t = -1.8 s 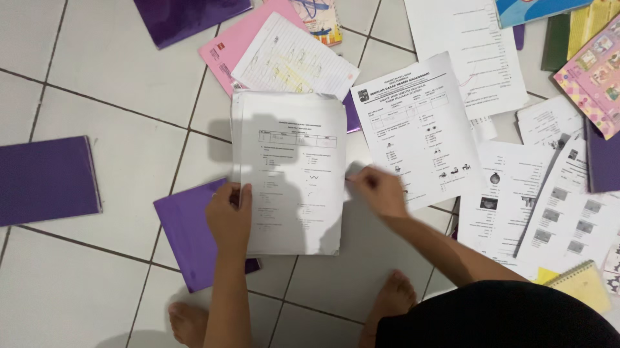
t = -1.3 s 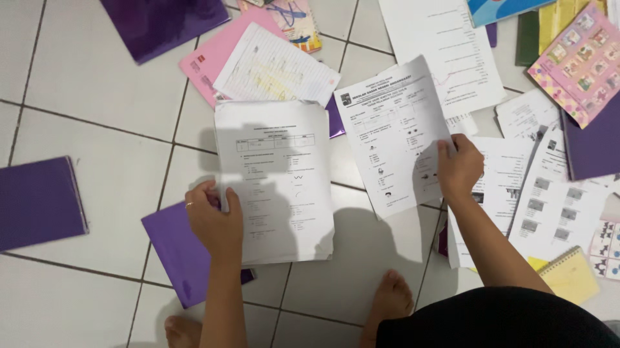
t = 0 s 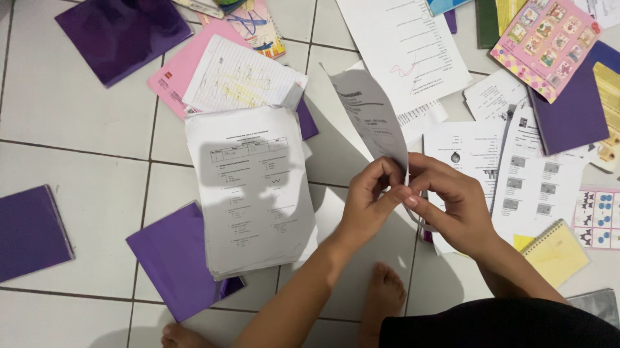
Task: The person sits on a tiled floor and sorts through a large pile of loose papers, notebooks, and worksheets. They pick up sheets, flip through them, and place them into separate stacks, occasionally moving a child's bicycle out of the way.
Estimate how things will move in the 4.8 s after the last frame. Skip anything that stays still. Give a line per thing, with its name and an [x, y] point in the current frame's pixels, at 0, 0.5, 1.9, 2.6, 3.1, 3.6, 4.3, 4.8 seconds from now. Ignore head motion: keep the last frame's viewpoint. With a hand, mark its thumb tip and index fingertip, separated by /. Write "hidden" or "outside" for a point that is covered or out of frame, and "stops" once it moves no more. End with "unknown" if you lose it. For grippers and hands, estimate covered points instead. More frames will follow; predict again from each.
folded exam paper with letterhead: [386, 140] [386, 156] [386, 169] [382, 172] [370, 123] [356, 151] [287, 183] [250, 186]
left hand: [408, 189]/[394, 189] [403, 195]/[392, 197] [395, 187]/[397, 198] [396, 186]/[391, 182] [250, 154]/[258, 135] [330, 168]/[297, 145] [245, 187]/[228, 169] [215, 200]/[196, 185]
right hand: [405, 198]/[409, 200] [404, 205]/[408, 199] [400, 199]/[404, 196] [409, 189]/[405, 176] [543, 103]/[545, 106] [427, 162]/[417, 157] [338, 184]/[339, 175] [307, 209]/[309, 182]

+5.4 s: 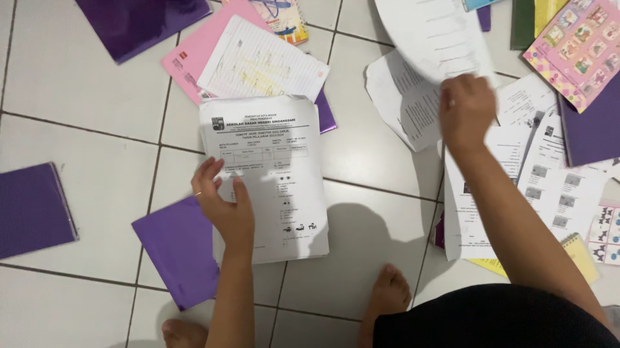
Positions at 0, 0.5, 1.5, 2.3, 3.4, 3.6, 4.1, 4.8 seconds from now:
worksheet with red pen mark: [438, 39] [445, 75] [306, 206] [248, 208] [234, 180] [234, 180] [234, 180] hidden
crumpled printed sheet: [407, 102] [407, 102] [407, 102] [407, 102] [398, 88] [390, 121] [358, 220] [266, 183]
left hand: [236, 178]/[222, 160] [353, 185]/[349, 162] [259, 153]/[274, 148] [203, 130]/[204, 134] [317, 150]/[318, 115] [395, 164]/[408, 159] [275, 181]/[283, 165] [212, 125]/[210, 122]
right hand: [446, 86]/[444, 89] [548, 109]/[554, 110] [387, 160]/[379, 152] [329, 196]/[330, 197] [417, 138]/[419, 137] [454, 184]/[454, 175] [483, 148]/[497, 147] [308, 116]/[320, 117]

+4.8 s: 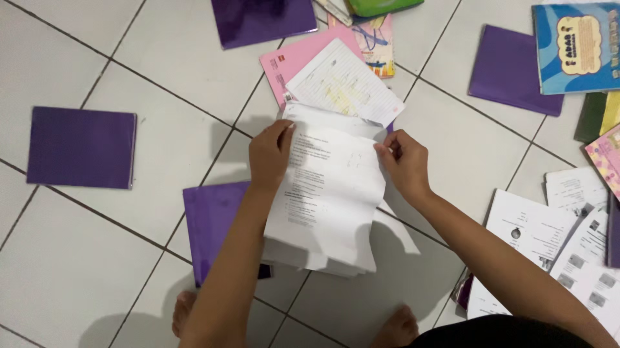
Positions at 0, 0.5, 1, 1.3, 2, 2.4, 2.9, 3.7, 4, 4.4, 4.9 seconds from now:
crumpled printed sheet: [325, 193] [329, 198] [326, 195] [324, 195] [318, 194] [320, 195] [331, 219] [370, 171] [393, 142] [464, 173] hidden
thick stack of white papers: [323, 189] [323, 189] [323, 189] [323, 189] [320, 189] [323, 192] [336, 215] [368, 230] [386, 124] hidden hidden
left hand: [291, 128]/[290, 125] [314, 239]/[332, 165] [310, 195]/[288, 144] [341, 214]/[317, 160] [305, 172]/[263, 144] [301, 175]/[282, 154] [312, 204]/[297, 175] [325, 178]/[311, 173] [333, 112]/[320, 108] unknown
right hand: [376, 146]/[386, 149] [371, 142]/[383, 144] [376, 138]/[385, 142] [377, 140]/[390, 133] [340, 209]/[376, 181] [344, 214]/[377, 183] [361, 199]/[374, 176] [371, 200]/[372, 186] [412, 162]/[419, 161] [549, 198]/[532, 160] unknown

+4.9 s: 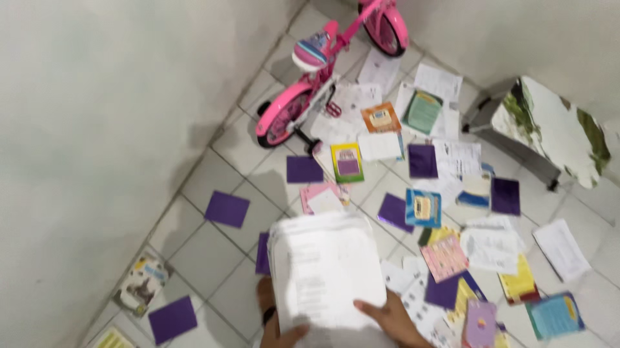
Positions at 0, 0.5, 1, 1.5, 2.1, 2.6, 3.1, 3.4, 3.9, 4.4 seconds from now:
crumpled printed sheet: [327, 285] [299, 263] [320, 225] [348, 200] [349, 158] [343, 169] [330, 184] [313, 207] [302, 223] [295, 225]
thick stack of white papers: [327, 280] [297, 255] [317, 209] [346, 188] [345, 146] [339, 160] [327, 184] [311, 205] [302, 220] [294, 223]
left hand: [309, 317]/[299, 298] [276, 296]/[267, 283] [308, 250]/[290, 236] [329, 223]/[310, 225] [335, 169]/[323, 175] [336, 183]/[328, 189] [324, 191]/[320, 195] [312, 210]/[310, 213] [299, 223]/[295, 229] [292, 226]/[286, 232]
right hand: [359, 306]/[364, 289] [377, 323]/[367, 252] [410, 223]/[392, 196] [430, 181]/[411, 159] [411, 130]/[400, 113] [386, 135]/[374, 124] [349, 173]/[343, 161] [363, 147]/[359, 142] [380, 143]/[380, 129] [391, 135]/[388, 133]

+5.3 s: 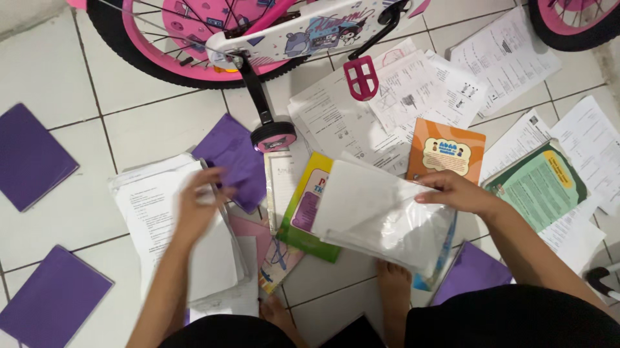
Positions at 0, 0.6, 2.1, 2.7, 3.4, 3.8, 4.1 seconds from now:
plastic packet with blue header and banana picture: [386, 215] [361, 226] [329, 212] [345, 212] [350, 207] [256, 200] [185, 216]
left hand: [231, 194]/[221, 174] [321, 225]/[325, 214] [318, 247]/[325, 242] [333, 264]/[344, 240] [331, 220]/[327, 203] [228, 239]/[225, 224] [153, 261]/[148, 248]
right hand: [419, 200]/[408, 191] [388, 218]/[383, 205] [384, 217]/[380, 200] [364, 227]/[362, 205] [367, 227]/[367, 195] [300, 225]/[282, 186] [215, 242]/[205, 207]

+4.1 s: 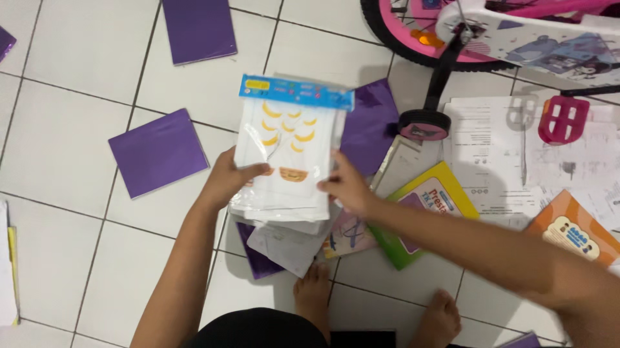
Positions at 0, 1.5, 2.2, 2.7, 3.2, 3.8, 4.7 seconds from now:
plastic packet with blue header and banana picture: [289, 147] [270, 171] [274, 159] stops
yellow and green Prestasi book: [424, 213] [407, 262] [404, 271] stops
orange Adab book: [575, 238] [575, 238] [575, 238] [581, 242] [507, 300] [510, 289] [510, 289]
small sheet with handwriting: [572, 164] [572, 164] [572, 164] [572, 164] [560, 148] [604, 200] [509, 332]
left hand: [266, 169]/[261, 156] [332, 142]/[330, 134] [400, 165]/[404, 158] [445, 208]/[446, 208] [529, 175]/[549, 154] [579, 228]/[585, 220] [491, 217]/[496, 209]
right hand: [318, 186]/[323, 151] [402, 248]/[397, 240] [570, 305]/[577, 272] [542, 261]/[551, 237] [470, 334]/[474, 305] [542, 301]/[532, 290] [566, 159]/[563, 135]

